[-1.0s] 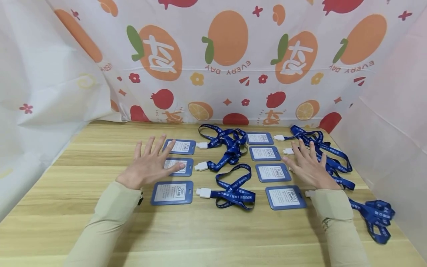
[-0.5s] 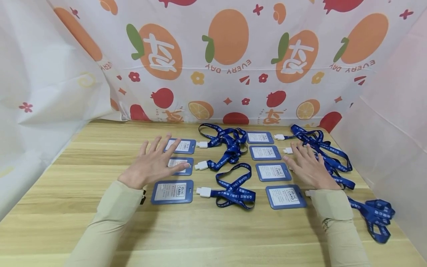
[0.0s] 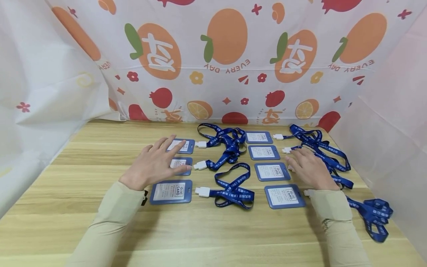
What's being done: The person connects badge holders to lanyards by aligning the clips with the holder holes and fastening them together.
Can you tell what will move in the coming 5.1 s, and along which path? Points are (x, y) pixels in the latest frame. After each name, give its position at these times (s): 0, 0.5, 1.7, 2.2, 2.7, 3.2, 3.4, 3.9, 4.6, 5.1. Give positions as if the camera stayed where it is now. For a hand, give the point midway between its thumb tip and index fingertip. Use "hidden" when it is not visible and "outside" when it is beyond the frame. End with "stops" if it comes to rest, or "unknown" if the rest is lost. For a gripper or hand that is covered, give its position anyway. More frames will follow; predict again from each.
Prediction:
left hand: (175, 154) (183, 159) (204, 167) (222, 167) (238, 173) (248, 180) (251, 182) (258, 189) (263, 193) (264, 194)
right hand: (277, 155) (280, 162) (285, 169) (287, 169) (288, 170) (287, 170) (288, 170) (290, 172) (292, 176) (297, 182)

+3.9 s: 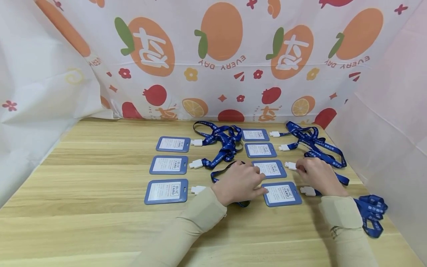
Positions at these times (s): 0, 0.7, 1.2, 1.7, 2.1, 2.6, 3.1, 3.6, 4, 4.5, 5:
left hand: (254, 187) (259, 191) (261, 193) (261, 196) (263, 198) (264, 200) (262, 199) (258, 198) stops
right hand: (286, 170) (289, 174) (293, 180) (292, 187) (294, 191) (294, 192) (293, 188) (288, 189) stops

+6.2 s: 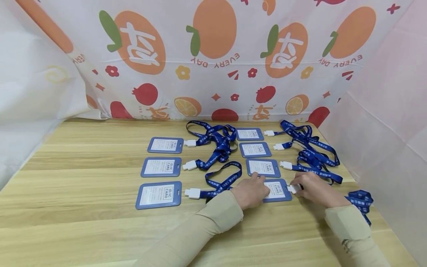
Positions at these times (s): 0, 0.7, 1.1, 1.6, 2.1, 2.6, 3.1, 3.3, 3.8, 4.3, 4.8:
blue lanyard with white clip: (358, 201) (358, 198) (358, 197) (356, 197) (357, 196) (357, 196) (357, 196) (356, 195) (355, 195) stops

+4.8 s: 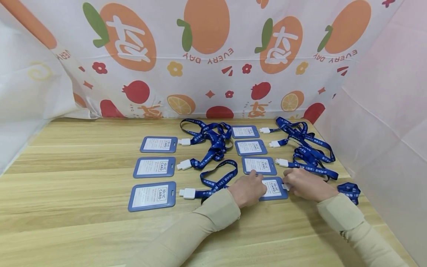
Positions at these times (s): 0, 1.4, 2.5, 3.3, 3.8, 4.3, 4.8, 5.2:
left hand: (248, 196) (249, 194) (253, 186) (251, 180) (249, 177) (248, 174) (247, 172) (247, 170)
right hand: (276, 188) (275, 186) (276, 179) (273, 172) (273, 169) (274, 168) (275, 163) (274, 162)

